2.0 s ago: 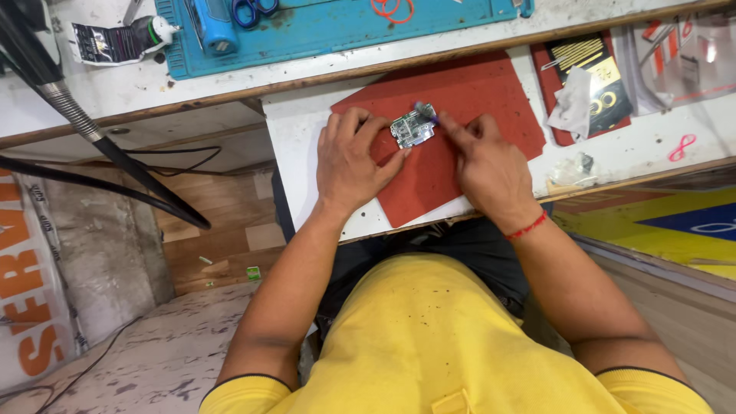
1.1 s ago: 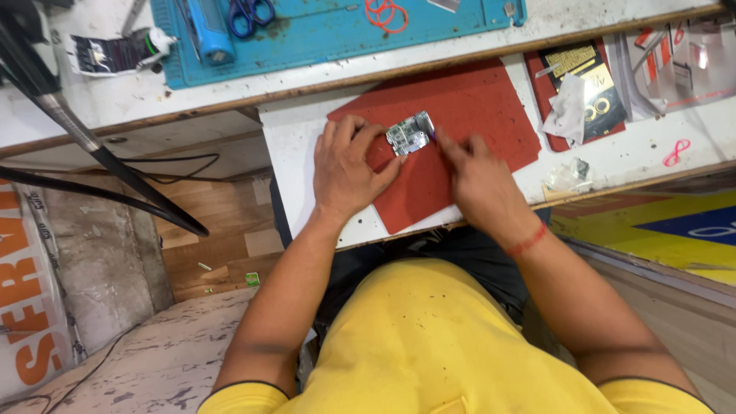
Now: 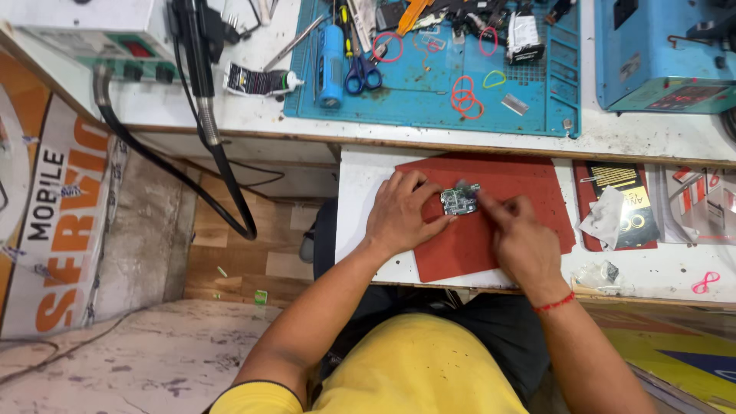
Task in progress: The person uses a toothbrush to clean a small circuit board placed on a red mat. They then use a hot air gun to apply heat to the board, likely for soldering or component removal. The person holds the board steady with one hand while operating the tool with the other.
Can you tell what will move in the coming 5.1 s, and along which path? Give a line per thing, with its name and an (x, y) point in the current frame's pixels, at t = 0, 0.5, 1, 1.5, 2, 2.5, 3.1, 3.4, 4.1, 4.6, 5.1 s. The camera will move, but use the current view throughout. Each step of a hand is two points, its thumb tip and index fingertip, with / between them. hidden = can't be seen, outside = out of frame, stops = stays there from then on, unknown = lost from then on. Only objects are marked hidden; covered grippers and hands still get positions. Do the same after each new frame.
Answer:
purple and teal toothbrush: (471, 191) (466, 191) (470, 192) (463, 193) (459, 205) (458, 203) (460, 194) (459, 190) (473, 209) (461, 209) (467, 201)
right hand: (496, 231)/(472, 204) (490, 228)/(468, 199) (492, 231)/(468, 201) (497, 231)/(474, 198) (487, 230)/(466, 201) (490, 230)/(464, 205) (497, 221)/(466, 196) (497, 214)/(470, 190) (486, 241)/(480, 212) (483, 241)/(467, 212) (491, 231)/(471, 202)

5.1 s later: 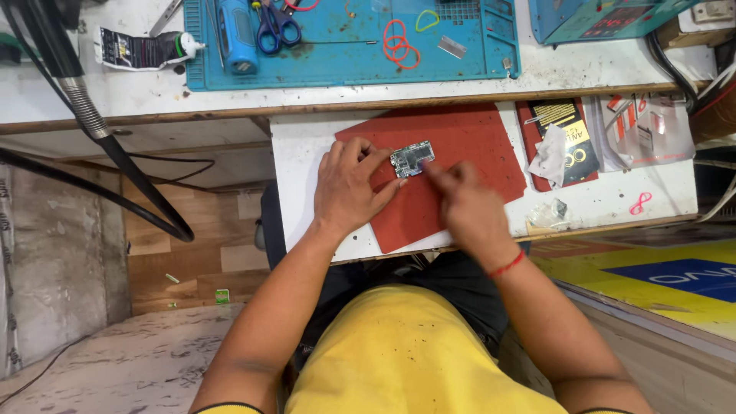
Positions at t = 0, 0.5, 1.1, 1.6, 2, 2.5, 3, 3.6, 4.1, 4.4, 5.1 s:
purple and teal toothbrush: (420, 163) (424, 161) (430, 154) (428, 153) (402, 172) (404, 172) (406, 168) (425, 158) (412, 166) (419, 161) (425, 156)
left hand: (400, 182)/(389, 152) (402, 184)/(389, 156) (401, 188)/(390, 148) (413, 182)/(389, 124) (406, 182)/(393, 141) (400, 179)/(386, 141) stops
right hand: (449, 190)/(424, 164) (451, 189)/(427, 161) (448, 181)/(438, 155) (446, 182)/(436, 154) (430, 199)/(413, 173) (437, 202)/(411, 172) (444, 204)/(413, 170) (457, 189)/(430, 159) (441, 196)/(419, 170) (449, 192)/(422, 163) (446, 184)/(427, 159)

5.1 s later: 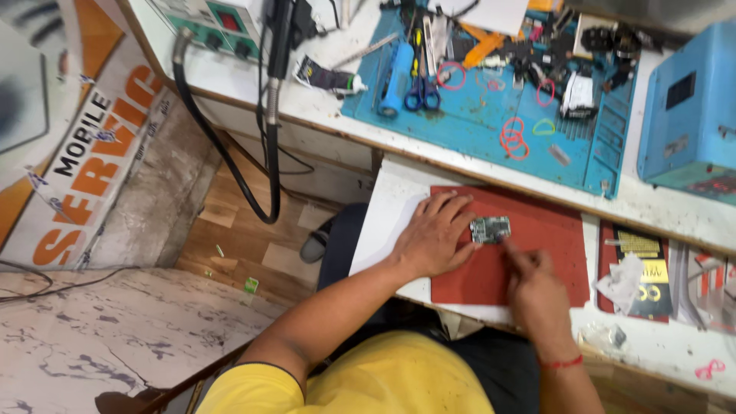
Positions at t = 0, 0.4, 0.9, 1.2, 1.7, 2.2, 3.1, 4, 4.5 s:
purple and teal toothbrush: (503, 236) (508, 235) (516, 230) (511, 236) (506, 238) (512, 236) (484, 241) (504, 238) (500, 237)
right hand: (513, 268)/(504, 239) (522, 273)/(513, 237) (525, 262)/(523, 237) (525, 274)/(516, 241) (518, 279)/(508, 241) (520, 269)/(518, 241) (503, 279)/(490, 245) (517, 271)/(507, 241) (516, 274)/(504, 242)

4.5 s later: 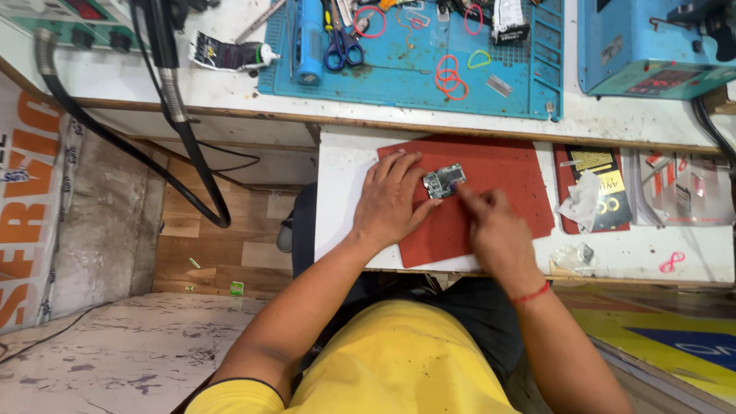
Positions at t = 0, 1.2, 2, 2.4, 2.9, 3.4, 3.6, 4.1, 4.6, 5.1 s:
purple and teal toothbrush: (454, 183) (440, 191) (440, 190) (460, 175) (455, 176) (456, 188) (441, 187) (437, 191) (448, 189) (444, 189)
right hand: (477, 215)/(459, 186) (465, 225)/(445, 194) (471, 219)/(451, 192) (479, 215)/(461, 188) (474, 216)/(454, 184) (480, 226)/(462, 189) (466, 227)/(444, 190) (470, 229)/(445, 196) (477, 223)/(455, 192) (468, 227)/(450, 195)

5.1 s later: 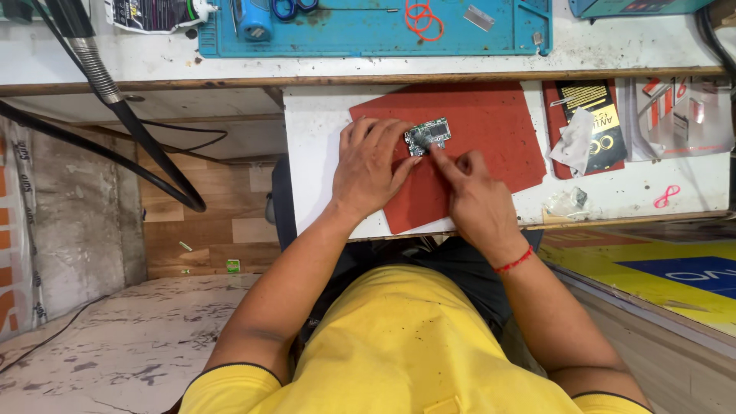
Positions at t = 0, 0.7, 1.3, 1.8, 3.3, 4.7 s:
purple and teal toothbrush: (428, 144) (446, 138) (425, 144) (424, 145) (432, 147) (447, 124)
right hand: (457, 181)/(434, 149) (473, 173)/(453, 139) (462, 178)/(434, 146) (460, 180)/(433, 145) (462, 182)/(440, 149) (464, 160)/(452, 126)

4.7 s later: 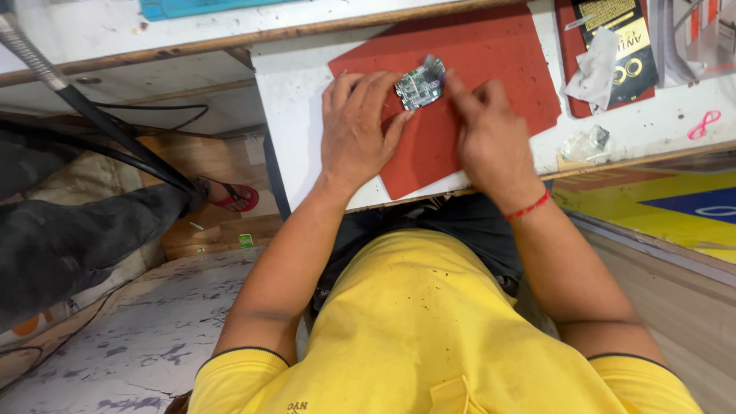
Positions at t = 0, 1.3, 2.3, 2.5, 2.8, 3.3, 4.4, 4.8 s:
purple and teal toothbrush: (440, 72) (407, 100) (420, 90) (417, 95) (412, 105) (394, 148) (374, 133) (377, 133)
left hand: (409, 116)/(398, 77) (404, 117)/(396, 77) (405, 119)/(391, 76) (408, 122)/(394, 79) (410, 131)/(401, 115) (394, 161)/(391, 171) (361, 170)/(362, 149) (363, 170)/(367, 141)
right hand: (464, 113)/(447, 75) (443, 141)/(413, 106) (458, 131)/(428, 92) (451, 138)/(424, 101) (433, 144)/(417, 105) (414, 150)/(400, 113) (423, 114)/(422, 63) (422, 104)/(423, 58)

